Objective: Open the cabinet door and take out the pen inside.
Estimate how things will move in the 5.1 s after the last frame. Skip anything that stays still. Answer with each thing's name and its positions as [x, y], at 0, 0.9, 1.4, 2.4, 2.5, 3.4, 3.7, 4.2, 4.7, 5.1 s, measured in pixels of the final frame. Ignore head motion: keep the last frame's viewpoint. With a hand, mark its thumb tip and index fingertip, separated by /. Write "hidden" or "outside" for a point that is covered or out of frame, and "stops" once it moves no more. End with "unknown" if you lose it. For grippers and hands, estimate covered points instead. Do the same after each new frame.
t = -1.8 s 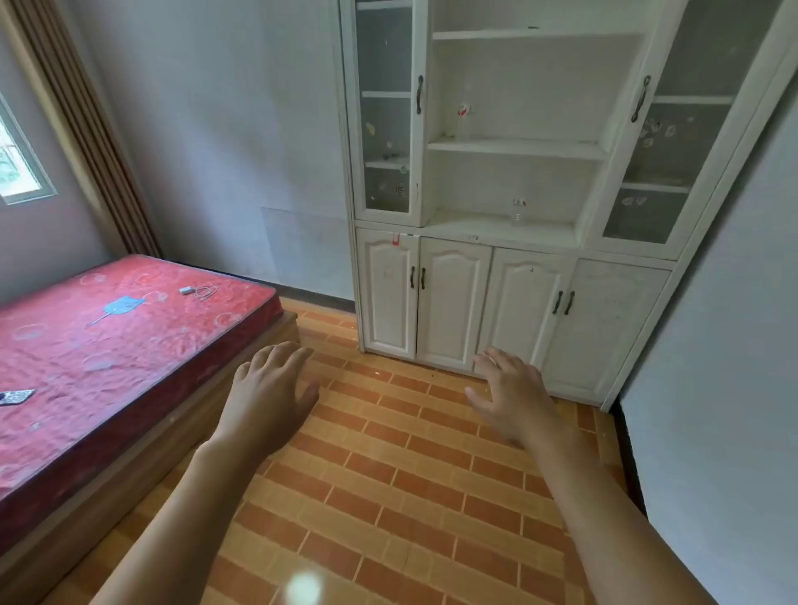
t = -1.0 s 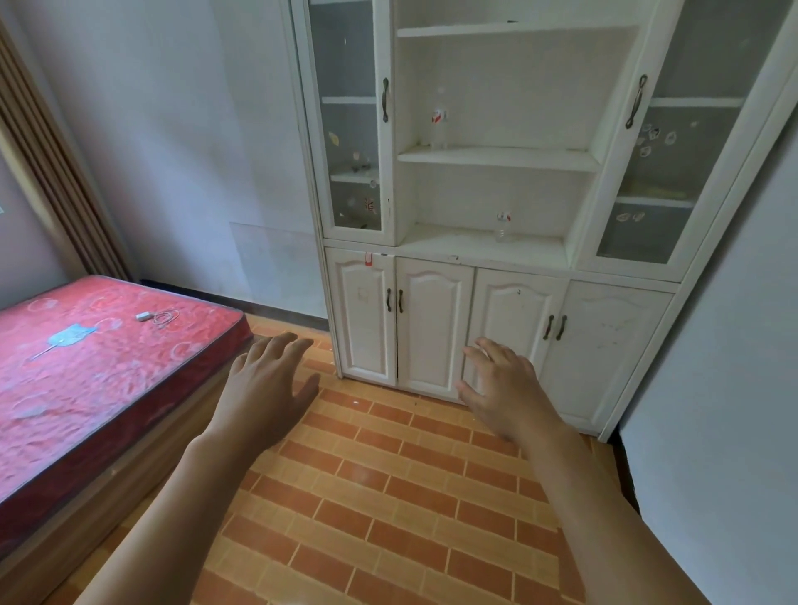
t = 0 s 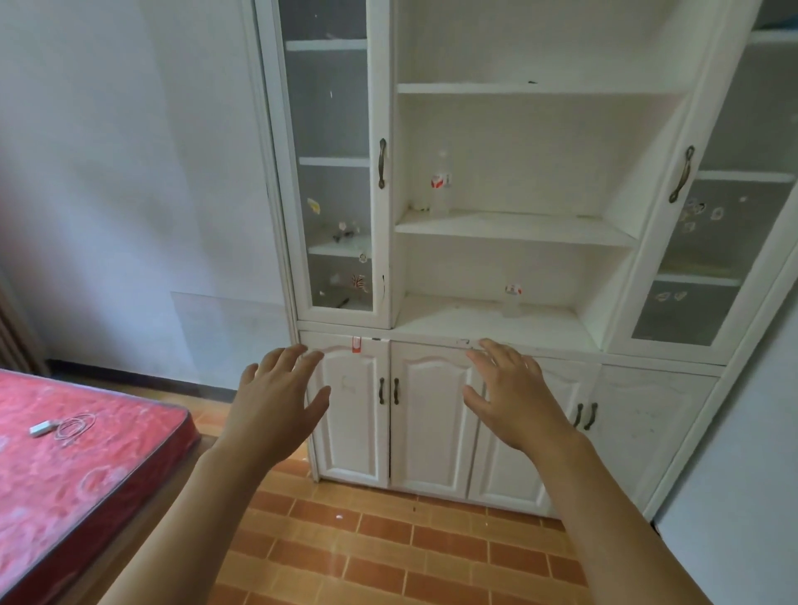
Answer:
left hand: [332, 386]/[322, 352] [410, 291]/[394, 282] [400, 267]/[387, 263] [380, 210]/[372, 199] [380, 205]/[372, 194] [383, 178]/[367, 165] [383, 176]/[366, 161] [381, 176]/[367, 161] [377, 177]/[364, 161] [372, 179]/[357, 161]
right hand: [466, 380]/[469, 346] [478, 287]/[474, 274] [452, 262]/[448, 250] [406, 229]/[403, 220] [406, 229]/[402, 221] [405, 223]/[400, 216] [405, 225]/[402, 218] [406, 225]/[403, 220] [407, 226]/[403, 222] [402, 216]/[396, 202]

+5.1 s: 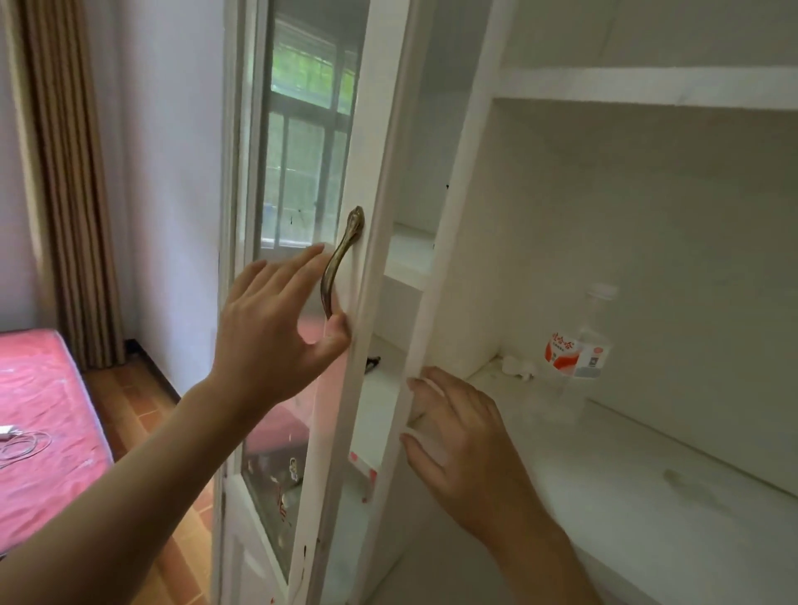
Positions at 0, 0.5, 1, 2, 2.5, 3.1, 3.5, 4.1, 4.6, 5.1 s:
white glass-panel cabinet door: [299, 243] [268, 228] [238, 244] [142, 215] [135, 220] [129, 384] stops
left hand: [346, 312]/[330, 254] [238, 306]/[240, 245] [158, 433]/[154, 355] outside outside outside outside [150, 576]/[159, 543] [246, 542]/[249, 508] [284, 519]/[293, 487]
right hand: [407, 433]/[412, 381] [269, 419]/[283, 309] [175, 403]/[205, 300] [25, 403]/[21, 297] [41, 461]/[40, 380] [65, 578]/[95, 501] outside/[164, 546] [245, 581]/[269, 529] [287, 558]/[309, 519] [301, 543]/[327, 512]

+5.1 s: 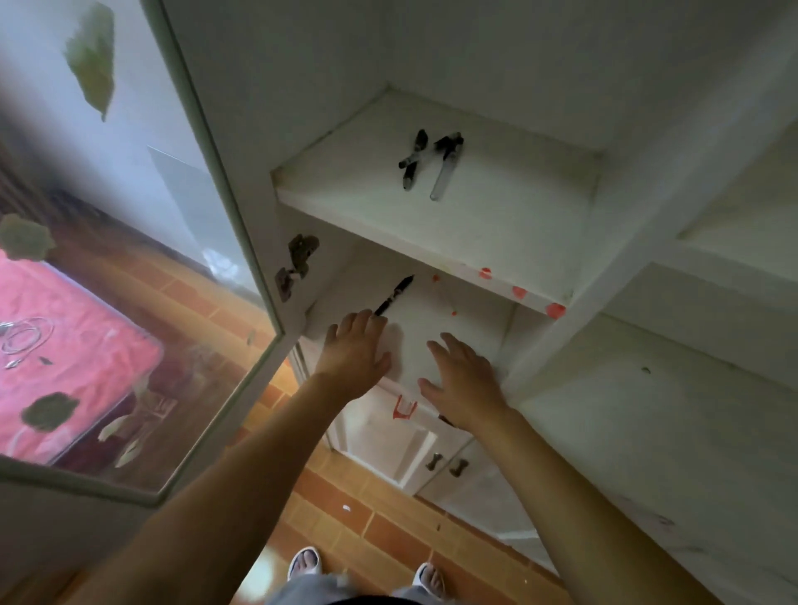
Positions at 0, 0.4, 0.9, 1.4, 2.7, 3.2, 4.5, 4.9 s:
black pen: [393, 296] [393, 296] [362, 323] [361, 324] [374, 326] [382, 324] [399, 360] [401, 364]
white and red pen: [445, 296] [445, 296] [445, 296] [442, 296] [398, 337] [396, 339] [399, 367] [399, 372]
left hand: [388, 358]/[381, 323] [387, 347]/[378, 328] [358, 371]/[346, 343] [354, 375]/[344, 347] [351, 370]/[344, 344] [378, 362]/[371, 338] [383, 368]/[383, 356] [381, 363]/[380, 360]
right hand: [421, 376]/[431, 339] [424, 377]/[436, 340] [419, 331]/[437, 304] [427, 332]/[440, 320] [384, 367]/[384, 349] [400, 347]/[393, 302] [409, 368]/[413, 363] [409, 370]/[411, 365]

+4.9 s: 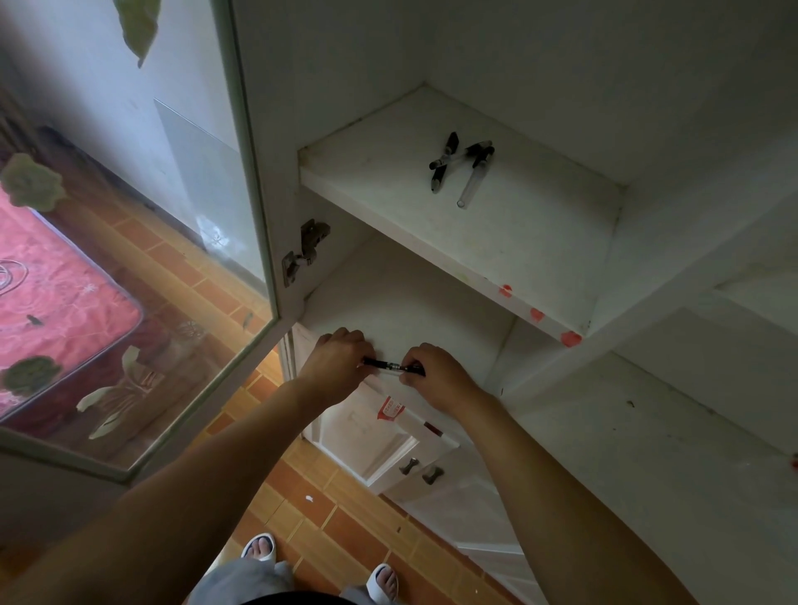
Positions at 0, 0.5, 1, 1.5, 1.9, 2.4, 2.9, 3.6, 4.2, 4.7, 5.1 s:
black pen: [393, 365] [382, 361] [379, 363] [396, 384] [377, 342] [372, 276] [337, 271] [317, 283] [330, 282] [324, 270] [319, 278]
white and red pen: [390, 373] [380, 368] [380, 371] [403, 395] [385, 354] [379, 287] [343, 282] [323, 296] [335, 293] [326, 285] [322, 289]
bunch of black and clear pens: [461, 166] [461, 166] [461, 166] [461, 166] [461, 166] [461, 166] [444, 162] [442, 173] [452, 177] [405, 166] [391, 171]
left hand: [374, 363]/[374, 359] [363, 368]/[362, 360] [365, 368]/[360, 368] [388, 391]/[375, 403] [364, 351]/[347, 358] [354, 279]/[337, 285] [321, 277]/[309, 277] [305, 289]/[292, 293] [319, 286]/[309, 286] [304, 283]/[297, 281] [299, 289]/[290, 285]
right hand: [402, 373]/[404, 368] [396, 368]/[396, 367] [394, 372]/[391, 365] [413, 391]/[408, 383] [419, 369]/[412, 324] [448, 233]/[452, 206] [413, 174]/[440, 136] [462, 205]/[442, 210] [428, 182]/[462, 157] [388, 173]/[410, 142] [402, 186]/[394, 153]

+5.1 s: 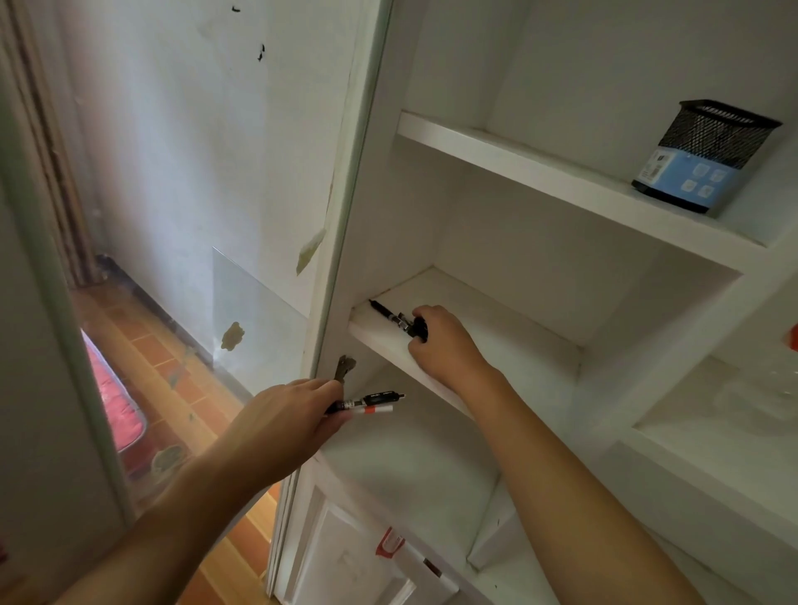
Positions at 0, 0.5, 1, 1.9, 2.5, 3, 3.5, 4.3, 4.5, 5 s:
black pen: [365, 402] [361, 386] [363, 402] [356, 394] [352, 391] [351, 390] [344, 399] [333, 493] [298, 591] outside
white and red pen: [368, 410] [357, 400] [359, 419] [354, 406] [349, 405] [349, 402] [340, 413] [329, 513] outside outside
bunch of black and clear pens: [409, 324] [421, 331] [422, 331] [432, 340] [441, 334] [446, 339] [447, 352] [431, 425] [397, 491] outside
left hand: [354, 409]/[341, 406] [343, 409]/[340, 400] [358, 419]/[330, 438] [344, 409]/[332, 417] [334, 414]/[326, 417] [334, 412]/[325, 416] [328, 417]/[315, 427] [317, 528]/[295, 545] outside outside
right hand: [420, 339]/[415, 315] [435, 345]/[425, 330] [427, 338]/[435, 334] [440, 350]/[446, 346] [452, 347]/[447, 336] [443, 353]/[453, 349] [428, 353]/[461, 374] [437, 450]/[453, 466] [407, 526]/[423, 534] outside

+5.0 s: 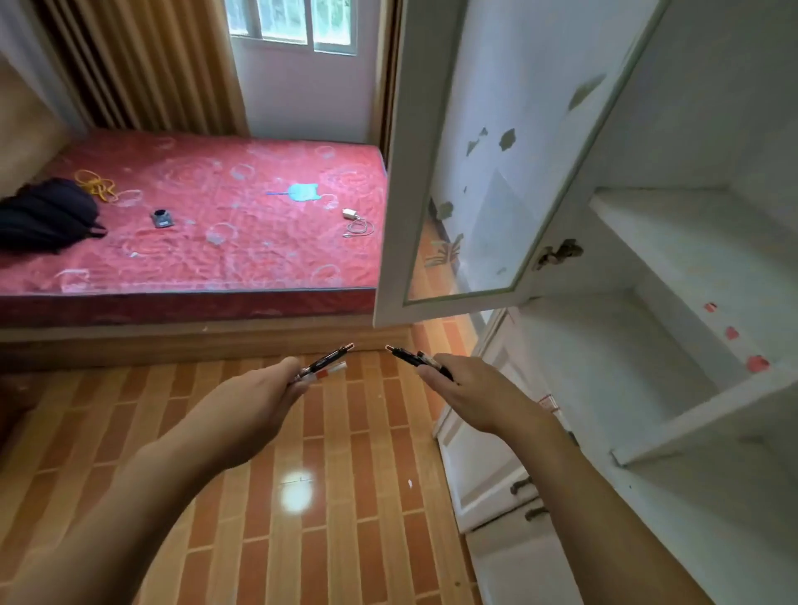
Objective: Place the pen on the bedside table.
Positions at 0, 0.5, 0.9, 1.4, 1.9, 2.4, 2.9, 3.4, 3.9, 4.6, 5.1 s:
black pen: [324, 362] outside outside outside outside outside outside outside outside outside outside
white and red pen: [322, 373] outside outside outside outside outside outside outside outside outside outside
bunch of black and clear pens: [423, 362] [139, 390] outside outside outside outside outside outside outside outside outside
left hand: [309, 380]/[296, 395] outside outside outside outside outside outside outside outside outside outside
right hand: [421, 365]/[438, 388] [138, 400]/[170, 409] outside outside outside outside outside outside outside outside outside

